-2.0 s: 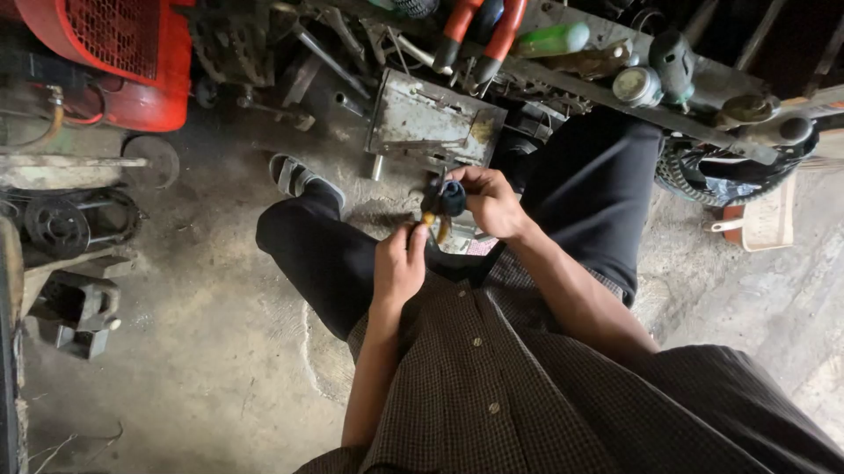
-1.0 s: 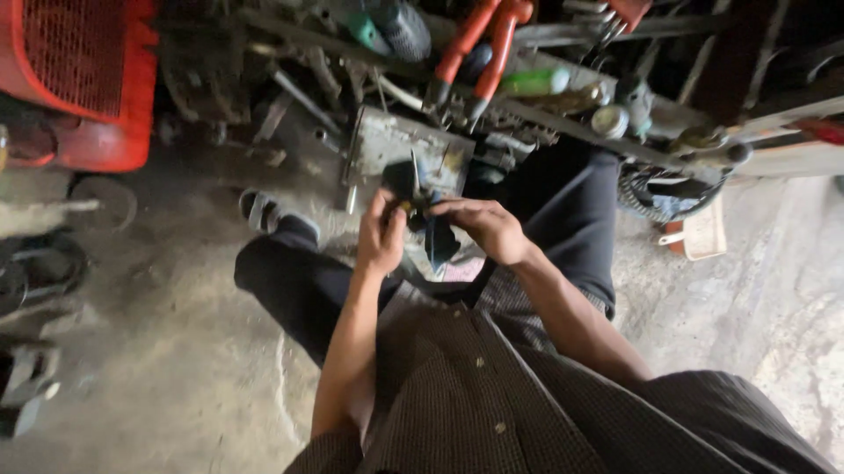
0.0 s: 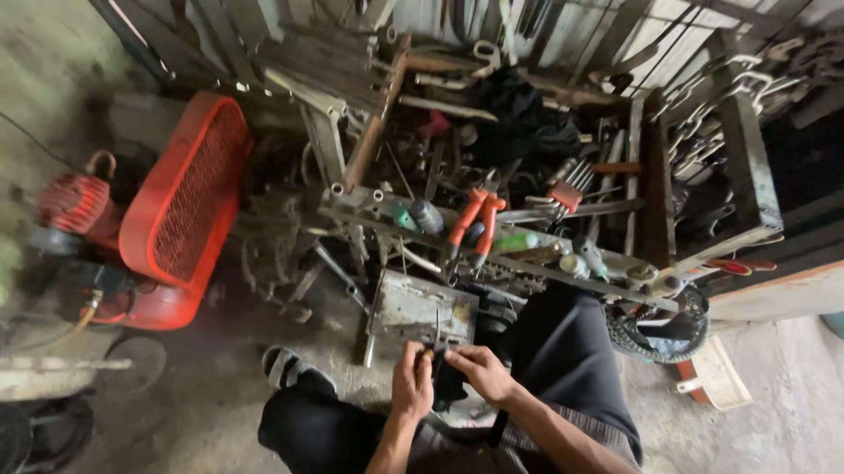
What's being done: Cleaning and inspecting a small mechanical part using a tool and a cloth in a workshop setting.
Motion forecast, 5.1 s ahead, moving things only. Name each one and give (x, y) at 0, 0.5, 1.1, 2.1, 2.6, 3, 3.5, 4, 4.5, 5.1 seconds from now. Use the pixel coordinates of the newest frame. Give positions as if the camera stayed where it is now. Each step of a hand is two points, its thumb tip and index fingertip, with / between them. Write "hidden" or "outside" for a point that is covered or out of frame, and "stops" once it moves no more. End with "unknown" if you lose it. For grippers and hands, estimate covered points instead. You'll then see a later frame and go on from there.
yellow-handled needle-nose pliers: (437, 348) (437, 343) (431, 349) (431, 360) (438, 352) (440, 351) (459, 377) (447, 361) (448, 365) (447, 380)
dark blue cloth: (448, 375) (448, 370) (444, 398) (446, 377) (448, 362) (444, 360) (463, 418) (448, 392) (461, 404) (462, 366)
left hand: (426, 355)/(425, 353) (429, 353)/(430, 350) (423, 350)/(430, 343) (419, 359)/(421, 363) (430, 378)/(420, 366) (440, 379)/(427, 368) (448, 374)/(447, 362) (434, 361)/(433, 358) (434, 367)/(431, 360) (434, 379)/(428, 382)
right hand: (451, 354)/(441, 362) (446, 352)/(434, 351) (452, 366)/(430, 375) (437, 362)/(443, 365) (448, 356)/(449, 338) (449, 355)/(446, 333) (463, 392)/(454, 391) (447, 389)/(448, 377) (460, 373)/(457, 382) (476, 350)/(471, 363)

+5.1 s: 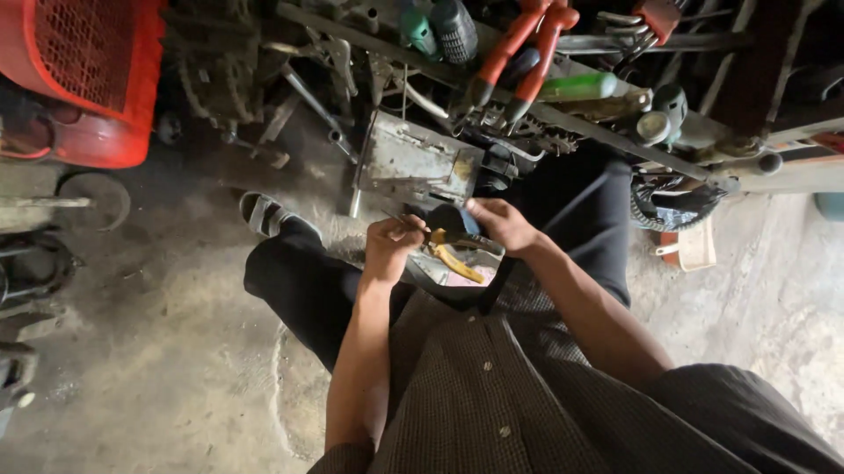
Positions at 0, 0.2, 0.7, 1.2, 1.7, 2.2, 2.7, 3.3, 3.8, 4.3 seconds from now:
yellow-handled needle-nose pliers: (435, 238) (433, 228) (412, 205) (392, 196) (393, 198) (392, 181) (417, 192) (442, 193) (428, 212) (439, 219)
dark blue cloth: (452, 222) (467, 235) (417, 231) (443, 242) (442, 249) (433, 227) (454, 200) (462, 216) (472, 180) (443, 201)
left hand: (420, 236)/(413, 239) (420, 223)/(419, 219) (396, 204)/(394, 200) (374, 195)/(372, 190) (377, 191)/(374, 187) (410, 200)/(414, 197) (417, 211)/(412, 204) (434, 212)/(435, 222) (426, 217)/(443, 225) (443, 231)/(447, 241)
right hand: (470, 207)/(462, 219) (490, 216)/(475, 227) (416, 237)/(429, 224) (468, 197)/(442, 212) (442, 215)/(429, 232) (434, 210)/(431, 228) (489, 173)/(451, 178) (472, 189)/(454, 204) (506, 201)/(486, 188) (451, 208)/(440, 208)

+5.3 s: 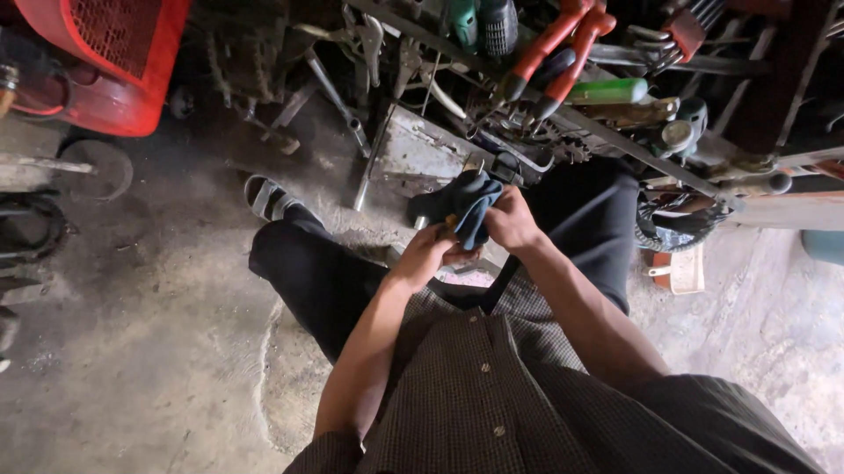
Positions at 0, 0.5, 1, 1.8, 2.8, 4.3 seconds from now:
yellow-handled needle-nose pliers: (458, 221) (457, 221) (457, 219) (475, 229) (441, 200) (439, 205)
dark blue cloth: (463, 203) (462, 204) (463, 191) (511, 167) (457, 204) (492, 216)
left hand: (456, 234)/(473, 237) (454, 232)/(464, 229) (455, 229)/(463, 229) (469, 243)/(473, 242) (444, 225)/(431, 218) (430, 229)/(423, 218)
right hand: (469, 203)/(461, 203) (473, 202)/(462, 207) (470, 183)/(466, 190) (561, 127)/(537, 127) (463, 204)/(456, 193) (521, 202)/(508, 199)

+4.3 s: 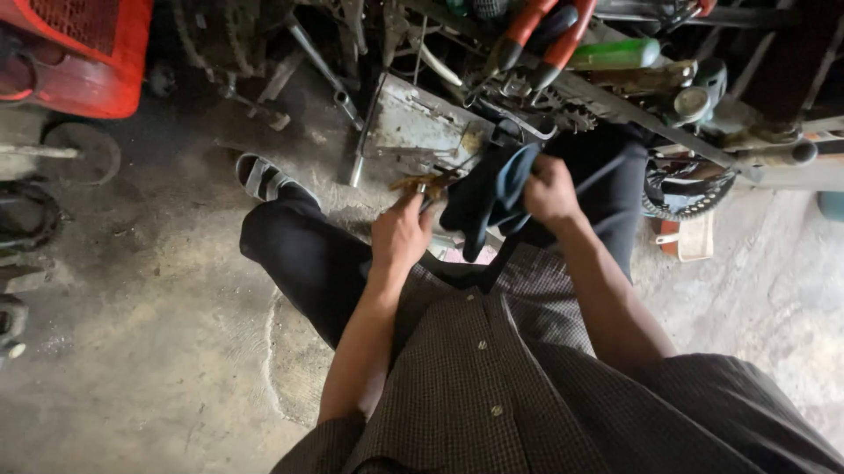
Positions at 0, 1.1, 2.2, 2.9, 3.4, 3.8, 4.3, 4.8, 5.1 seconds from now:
yellow-handled needle-nose pliers: (435, 183) (448, 186) (445, 193) (449, 208) (455, 196) (453, 194) (444, 188) (439, 185) (435, 185)
dark blue cloth: (491, 192) (467, 185) (462, 196) (465, 215) (469, 202) (468, 189) (460, 193) stops
left hand: (427, 209)/(419, 197) (438, 201)/(437, 218) (428, 200)/(441, 199) (428, 201)/(434, 200) (447, 216)/(432, 182) (447, 221)/(441, 183) (439, 209)/(442, 191) (429, 207)/(423, 232) (417, 201)/(438, 221)
right hand: (521, 177)/(507, 173) (471, 193)/(463, 183) (475, 204)/(457, 184) (470, 209)/(455, 208) (467, 191)/(456, 192) (471, 191)/(459, 186) (460, 194)/(453, 191) (456, 195)/(448, 188) (453, 197)/(448, 188)

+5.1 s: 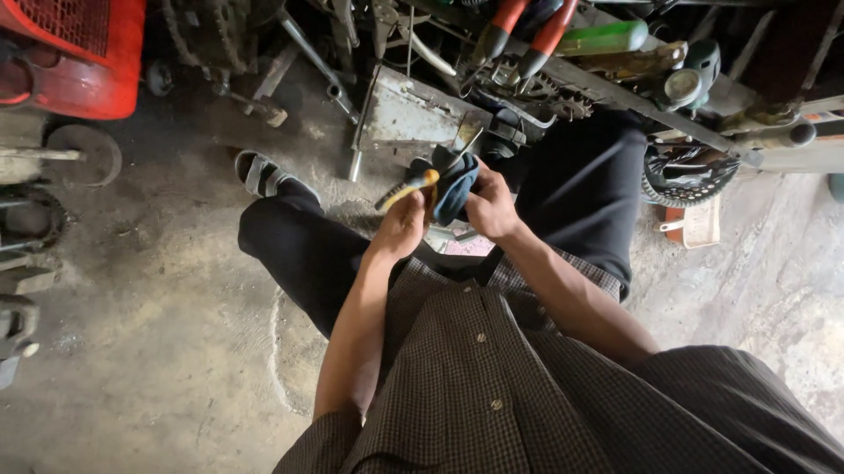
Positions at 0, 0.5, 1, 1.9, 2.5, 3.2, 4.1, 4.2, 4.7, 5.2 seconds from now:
yellow-handled needle-nose pliers: (434, 175) (445, 158) (456, 159) (465, 179) (473, 175) (467, 175) (487, 173) (488, 171) (475, 166) (469, 196)
dark blue cloth: (452, 183) (466, 170) (495, 173) (510, 172) (494, 165) (472, 170) (495, 150) (496, 148) (496, 145) (505, 158)
left hand: (416, 192)/(438, 212) (414, 177)/(382, 151) (434, 159)/(434, 164) (448, 174)/(449, 174) (463, 176)/(450, 172) (455, 181)/(443, 172) (477, 183)/(464, 173) (477, 181)/(464, 171) (457, 171)/(448, 168) (446, 191)/(458, 201)
right hand: (451, 188)/(446, 178) (469, 174)/(457, 169) (493, 167)/(483, 167) (512, 178)/(503, 182) (500, 171)/(491, 170) (476, 160)/(467, 163) (495, 147)/(490, 149) (495, 144)/(491, 148) (505, 132)/(486, 131) (512, 132)/(489, 125)

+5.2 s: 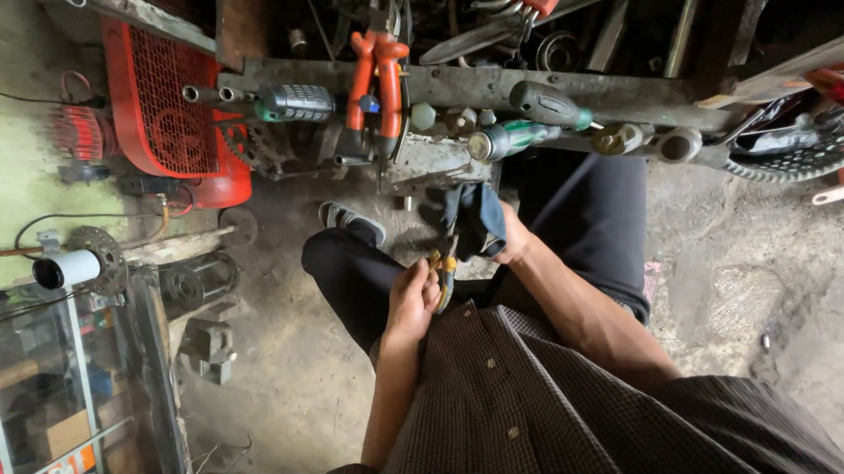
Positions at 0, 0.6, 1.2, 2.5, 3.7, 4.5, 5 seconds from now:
yellow-handled needle-nose pliers: (446, 259) (445, 248) (444, 238) (443, 238) (438, 248) (420, 239) (433, 242)
dark blue cloth: (475, 219) (472, 205) (463, 211) (465, 200) (457, 224) stops
left hand: (421, 262)/(437, 266) (422, 258)/(430, 265) (422, 245)/(434, 256) (420, 247)/(433, 259) (424, 257)/(423, 257) (405, 258)/(411, 257) (426, 260)/(421, 254)
right hand: (476, 193)/(452, 194) (490, 170)/(468, 177) (467, 185)/(438, 188) (463, 182)/(444, 188) (453, 238)/(446, 239) (447, 232)/(440, 236) (449, 244)/(449, 231)

